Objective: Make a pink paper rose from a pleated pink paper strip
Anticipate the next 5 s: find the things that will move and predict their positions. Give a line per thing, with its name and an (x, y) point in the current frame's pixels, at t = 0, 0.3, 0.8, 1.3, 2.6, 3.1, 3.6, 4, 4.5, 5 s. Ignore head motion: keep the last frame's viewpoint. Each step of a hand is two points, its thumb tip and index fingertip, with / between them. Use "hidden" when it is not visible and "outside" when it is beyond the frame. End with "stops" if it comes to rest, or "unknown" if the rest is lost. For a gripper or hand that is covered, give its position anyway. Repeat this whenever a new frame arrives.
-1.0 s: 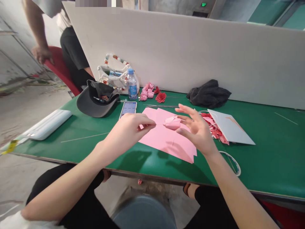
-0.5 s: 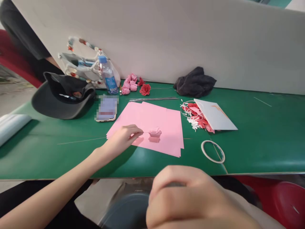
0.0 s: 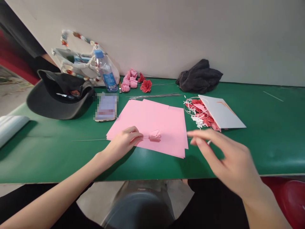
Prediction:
thin white tape roll: (220, 150) (218, 146) (182, 134) (145, 143) (123, 141) (125, 137) (118, 130) (91, 111) (112, 123) (109, 125)
left hand: (142, 137)/(143, 140) (144, 135)/(146, 136) (145, 136)/(152, 116) (142, 155)/(155, 127) (139, 149)/(143, 150) (136, 145)/(143, 149) (129, 145)/(137, 147) (108, 120)/(114, 125) (122, 131)/(127, 133) (128, 131)/(135, 128)
right hand: (201, 143)/(198, 137) (210, 147)/(216, 151) (190, 130)/(191, 134) (159, 125)/(158, 124) (145, 142)/(134, 136) (149, 141)/(141, 147) (146, 142)/(135, 146) (157, 144)/(149, 145) (145, 145)/(151, 118) (149, 141)/(151, 117)

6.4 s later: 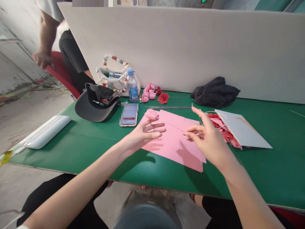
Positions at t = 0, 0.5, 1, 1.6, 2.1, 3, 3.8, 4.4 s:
pink paper rose on a wire stem: (152, 115) (157, 134) (162, 143) (166, 145) (165, 148) stops
left hand: (161, 134)/(161, 120) (157, 139)/(157, 131) (166, 145)/(166, 139) (171, 148)/(168, 144) (166, 144)/(166, 145) stops
right hand: (187, 133)/(190, 109) (194, 137)/(187, 120) (170, 143)/(167, 129) (171, 141)/(171, 125) (171, 141)/(169, 134) (169, 142)/(168, 144) stops

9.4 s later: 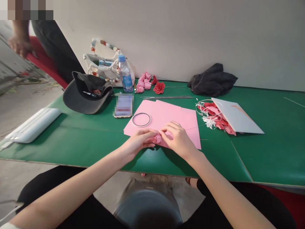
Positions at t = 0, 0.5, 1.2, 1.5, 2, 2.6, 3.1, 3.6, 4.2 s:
pink paper rose on a wire stem: (157, 138) (158, 137) (157, 134) (155, 134) (154, 133) (157, 129) (146, 121) (157, 132) (157, 129)
left hand: (158, 133)/(158, 135) (158, 130)/(158, 133) (157, 128)/(158, 130) (155, 127)/(155, 128) (154, 126)/(157, 128) (157, 129)/(158, 126) (144, 115)/(148, 118) (152, 126)/(155, 130) (147, 126)/(147, 126)
right hand: (161, 132)/(161, 136) (191, 114)/(188, 118) (210, 112)/(203, 111) (161, 136)/(154, 128) (163, 134)/(155, 133) (164, 132)/(157, 122) (180, 118)/(175, 118) (168, 127)/(161, 128) (165, 129)/(157, 127)

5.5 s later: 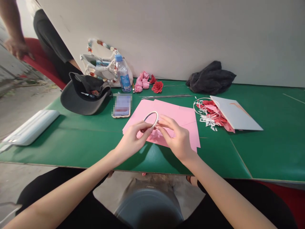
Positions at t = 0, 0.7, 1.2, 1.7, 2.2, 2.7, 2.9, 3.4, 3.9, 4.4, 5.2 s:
thin white tape roll: (151, 120) (135, 109) (137, 120) stops
left hand: (154, 129)/(156, 132) (139, 118)/(143, 121) (150, 124)/(150, 121) (154, 125)/(155, 126) (162, 136)/(161, 129) (161, 138)/(159, 128) (162, 139)/(162, 128) (162, 136)/(159, 127) (161, 136)/(158, 127) (161, 136)/(161, 129) (160, 136)/(162, 127)
right hand: (160, 128)/(157, 120) (167, 129)/(161, 132) (167, 129)/(158, 117) (168, 126)/(161, 113) (163, 128)/(162, 112) (163, 128)/(165, 113) (163, 128)/(165, 114) (162, 126)/(163, 129) (162, 126)/(161, 128) (162, 126)/(162, 128) (164, 125)/(162, 126)

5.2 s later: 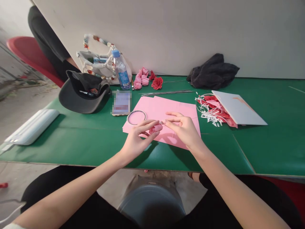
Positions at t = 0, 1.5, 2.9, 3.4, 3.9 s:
left hand: (160, 132)/(161, 123) (162, 134)/(160, 128) (164, 136)/(161, 129) stops
right hand: (163, 121)/(161, 122) (163, 124)/(158, 127) stops

